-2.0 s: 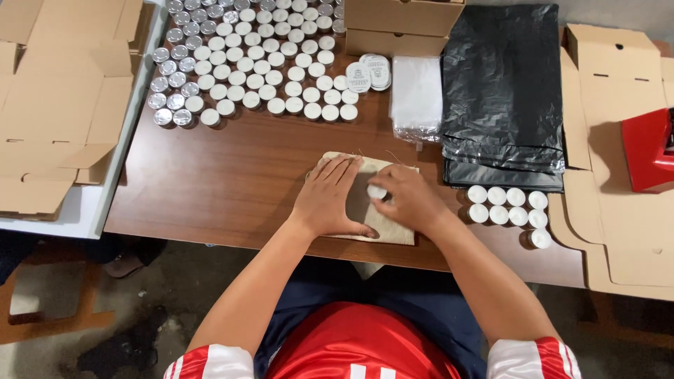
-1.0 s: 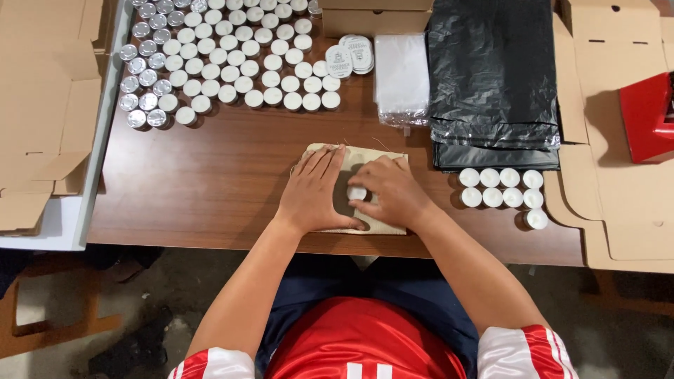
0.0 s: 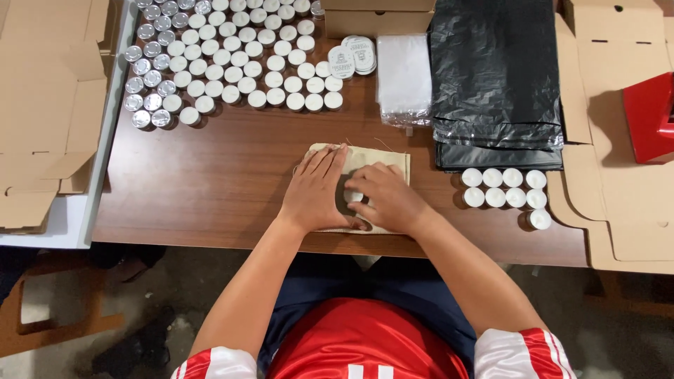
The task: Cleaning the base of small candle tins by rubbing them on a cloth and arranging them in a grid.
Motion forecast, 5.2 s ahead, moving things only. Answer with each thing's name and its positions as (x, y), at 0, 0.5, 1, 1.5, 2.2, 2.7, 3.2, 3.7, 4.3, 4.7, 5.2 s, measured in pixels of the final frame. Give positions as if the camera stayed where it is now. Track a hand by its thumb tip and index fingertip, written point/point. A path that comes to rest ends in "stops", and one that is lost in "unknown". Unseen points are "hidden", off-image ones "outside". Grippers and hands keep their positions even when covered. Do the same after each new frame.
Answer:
white tealight candle tin: (354, 195) (359, 197) (372, 179) (380, 165) (366, 181) (371, 170) (364, 176) (364, 174) (364, 177) (363, 171) (364, 170)
right hand: (347, 206)/(347, 186) (350, 209)/(351, 189) (362, 187)/(364, 170) (370, 175)/(373, 157) (364, 193)/(363, 174) (366, 178)/(371, 164) (361, 177)/(356, 170) (362, 181)/(363, 168) (359, 187)/(364, 173) (358, 183)/(362, 163) (360, 175)/(362, 163)

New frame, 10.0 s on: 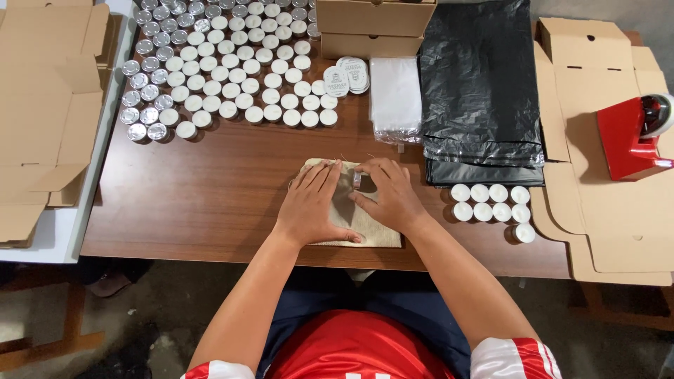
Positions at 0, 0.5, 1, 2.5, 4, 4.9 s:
right hand: (352, 194)/(356, 172) (359, 180)/(359, 171) (350, 193)/(356, 177) (356, 182)/(357, 174) (353, 197)/(357, 177) (350, 199)/(355, 187)

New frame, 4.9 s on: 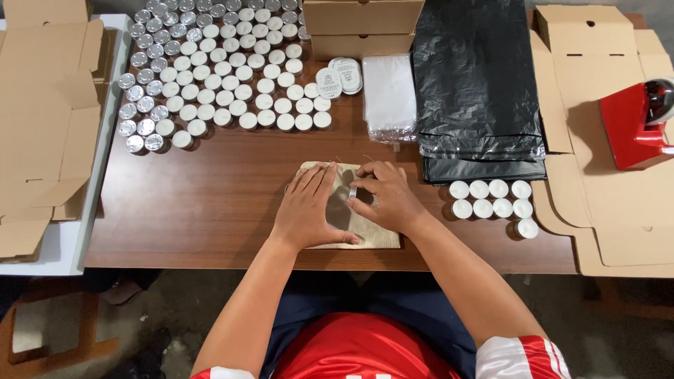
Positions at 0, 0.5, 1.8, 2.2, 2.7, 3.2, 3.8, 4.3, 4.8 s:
white tealight candle tin: (353, 192) (352, 186) (356, 197) (358, 197) (355, 194) (358, 193) (379, 180) (352, 206) (364, 179)
right hand: (348, 201)/(353, 188) (349, 192)/(356, 184) (351, 206)/(346, 193) (349, 203)/(351, 189) (356, 205)/(351, 191) (350, 203)/(350, 183) (373, 187)/(373, 171) (345, 216)/(346, 200) (365, 188)/(360, 167)

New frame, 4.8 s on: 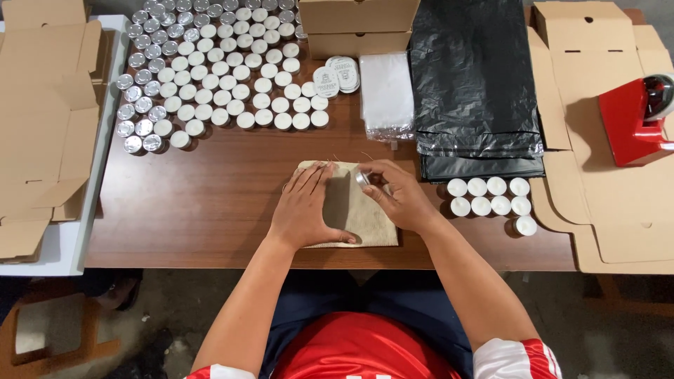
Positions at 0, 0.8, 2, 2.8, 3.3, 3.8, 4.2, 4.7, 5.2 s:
white tealight candle tin: (362, 178) (350, 196) (352, 191) (349, 191) (352, 193) (350, 203) (349, 193) (379, 221) (434, 232)
right hand: (364, 186)/(358, 166) (346, 206)/(346, 187) (348, 197)/(348, 181) (343, 207)/(346, 182) (350, 196)/(347, 184) (346, 214)/(346, 197) (343, 205)/(346, 184) (373, 243)/(371, 202) (421, 236)/(437, 218)

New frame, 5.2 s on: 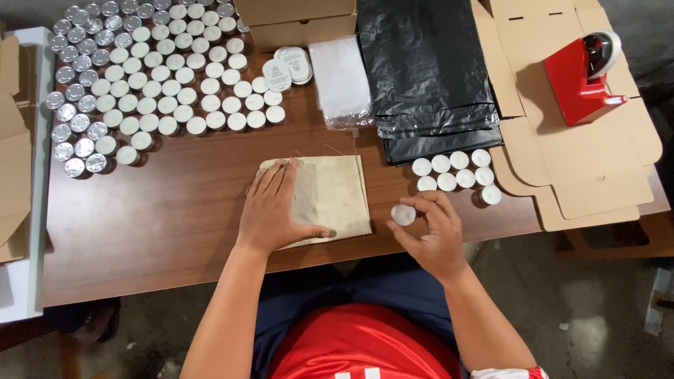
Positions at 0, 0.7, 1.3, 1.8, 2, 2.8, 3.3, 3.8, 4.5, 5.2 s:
white tealight candle tin: (403, 214) (470, 196) stops
white tealight candle tin: (126, 155) (126, 155) (126, 155) (126, 155) (126, 155) (124, 174) (304, 202) (311, 202) (310, 205) (323, 186)
left hand: (332, 238)/(295, 163) (331, 239)/(295, 163) (331, 240)/(294, 164) (326, 239)/(294, 163) (296, 202)/(279, 162) (139, 178)/(122, 159) (315, 211)/(312, 183) (322, 234)/(291, 178) (321, 239)/(291, 179) (322, 239)/(292, 177)
right hand: (392, 219)/(404, 199) (467, 203)/(472, 200) (477, 201)/(492, 192) (332, 210)/(326, 195) (332, 213)/(325, 195) (325, 213)/(322, 197) (333, 211)/(330, 196) (321, 209)/(318, 184) (305, 217)/(301, 200) (317, 197)/(315, 180)

